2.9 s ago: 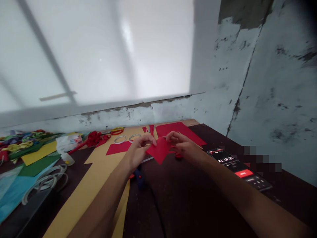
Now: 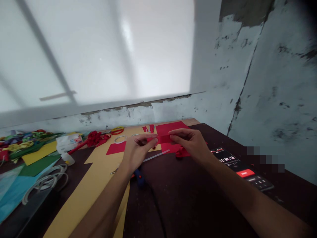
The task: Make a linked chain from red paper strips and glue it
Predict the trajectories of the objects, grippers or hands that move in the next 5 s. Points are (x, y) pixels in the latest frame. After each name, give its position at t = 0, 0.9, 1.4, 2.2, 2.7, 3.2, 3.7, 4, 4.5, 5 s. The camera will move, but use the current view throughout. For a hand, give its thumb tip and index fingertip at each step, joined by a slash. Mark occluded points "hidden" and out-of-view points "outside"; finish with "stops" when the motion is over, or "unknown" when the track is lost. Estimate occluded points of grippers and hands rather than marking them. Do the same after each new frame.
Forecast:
left hand: (158, 140)/(157, 137) (162, 143)/(159, 138) (162, 143)/(160, 139) (162, 143)/(160, 139) (162, 143)/(160, 140) (162, 142)/(161, 140) (163, 144)/(163, 141) (161, 143)/(160, 140) stops
right hand: (171, 137)/(169, 134) (168, 140)/(167, 139) (168, 141)/(167, 139) (168, 141)/(167, 139) (169, 141)/(167, 139) (169, 141)/(167, 140) (168, 143)/(167, 142) (169, 140)/(167, 138) (171, 138)/(169, 135) (171, 138)/(168, 130)

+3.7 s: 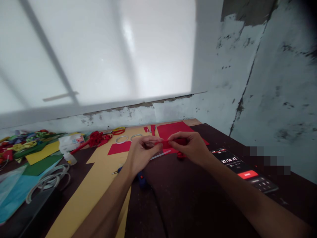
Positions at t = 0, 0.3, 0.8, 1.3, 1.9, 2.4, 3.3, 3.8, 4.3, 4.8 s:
left hand: (164, 145)/(164, 142) (163, 143)/(162, 140) (161, 142)/(160, 139) (163, 143)/(161, 140) (166, 144)/(164, 139) (166, 145)/(164, 138) (165, 143)/(167, 151) (166, 147)/(165, 158) (159, 138)/(158, 147) (161, 138)/(160, 145)
right hand: (170, 143)/(168, 142) (171, 140)/(169, 139) (173, 138)/(171, 135) (173, 138)/(170, 130) (169, 143)/(167, 145) (171, 140)/(169, 142) (169, 144)/(167, 146) (166, 152)/(163, 150) (176, 141)/(174, 136) (168, 150)/(164, 136)

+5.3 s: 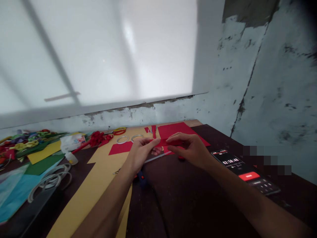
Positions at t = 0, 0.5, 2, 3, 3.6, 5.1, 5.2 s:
left hand: (162, 139)/(163, 144) (165, 145)/(163, 139) (164, 143)/(163, 142) (161, 141)/(159, 138) (165, 144)/(166, 145) (165, 146)/(165, 150) (165, 144)/(165, 149)
right hand: (169, 148)/(166, 143) (170, 146)/(168, 138) (170, 143)/(170, 140) (173, 140)/(172, 137) (170, 145)/(169, 144) stops

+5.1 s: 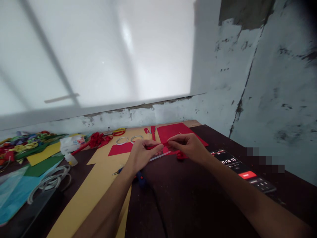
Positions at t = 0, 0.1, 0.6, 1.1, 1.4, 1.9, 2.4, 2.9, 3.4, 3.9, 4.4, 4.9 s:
small piece of red paper: (165, 143) (165, 143) (165, 141) (163, 142) (161, 143) (164, 142) (165, 140) (165, 138) (165, 145) (166, 141) (176, 132) (165, 153)
left hand: (164, 147)/(164, 150) (163, 144)/(164, 149) (162, 144)/(160, 143) (161, 143)/(160, 141) (161, 143)/(160, 140) (162, 144)/(159, 143) (159, 143)/(159, 140) (159, 141)/(159, 140) (165, 148)/(166, 148) (161, 144)/(160, 147) (150, 137)/(149, 140) (165, 152)/(162, 160)
right hand: (169, 143)/(167, 143) (169, 144)/(166, 143) (170, 143)/(167, 137) (169, 142)/(168, 138) (169, 141)/(168, 139) (169, 140)/(168, 140) (173, 140)/(171, 138) (173, 135)/(171, 137) (166, 145)/(165, 149) (173, 137)/(173, 141) (181, 131)/(181, 135) (166, 151)/(166, 154)

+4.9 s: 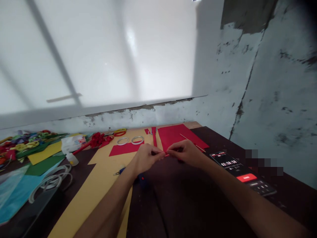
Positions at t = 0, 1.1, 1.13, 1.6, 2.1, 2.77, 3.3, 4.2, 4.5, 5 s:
small piece of red paper: (166, 154) (165, 155) (165, 155) (184, 128) (167, 153) (165, 156) (172, 146) (150, 140) (159, 142) (165, 147)
right hand: (168, 152)/(167, 155) (166, 157)/(164, 158) (166, 157)/(164, 158) (192, 129)/(190, 130) (174, 151)/(172, 153) (168, 159)/(164, 158) (180, 145)/(179, 148) (183, 138)/(183, 142) (174, 146)/(171, 144) (171, 143)/(168, 146)

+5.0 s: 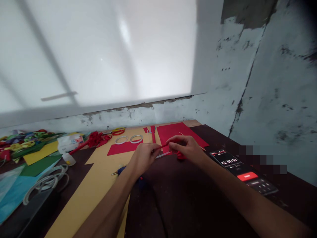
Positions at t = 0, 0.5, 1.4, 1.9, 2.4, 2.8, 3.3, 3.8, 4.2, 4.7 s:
left hand: (161, 149)/(162, 153) (160, 149)/(164, 145) (163, 145)/(168, 147) (161, 149)/(165, 143) (164, 145)/(169, 151) (163, 149)/(166, 144) (162, 145)/(166, 137) (164, 144)/(169, 155) (162, 146)/(166, 138) (166, 145)/(165, 158)
right hand: (170, 142)/(167, 145) (165, 154)/(164, 152) (164, 148)/(166, 156) (163, 148)/(167, 158) (164, 146)/(167, 159) (164, 147)/(168, 160) (165, 145)/(168, 157) (165, 144)/(168, 157) (165, 145)/(170, 157) (165, 144)/(167, 157)

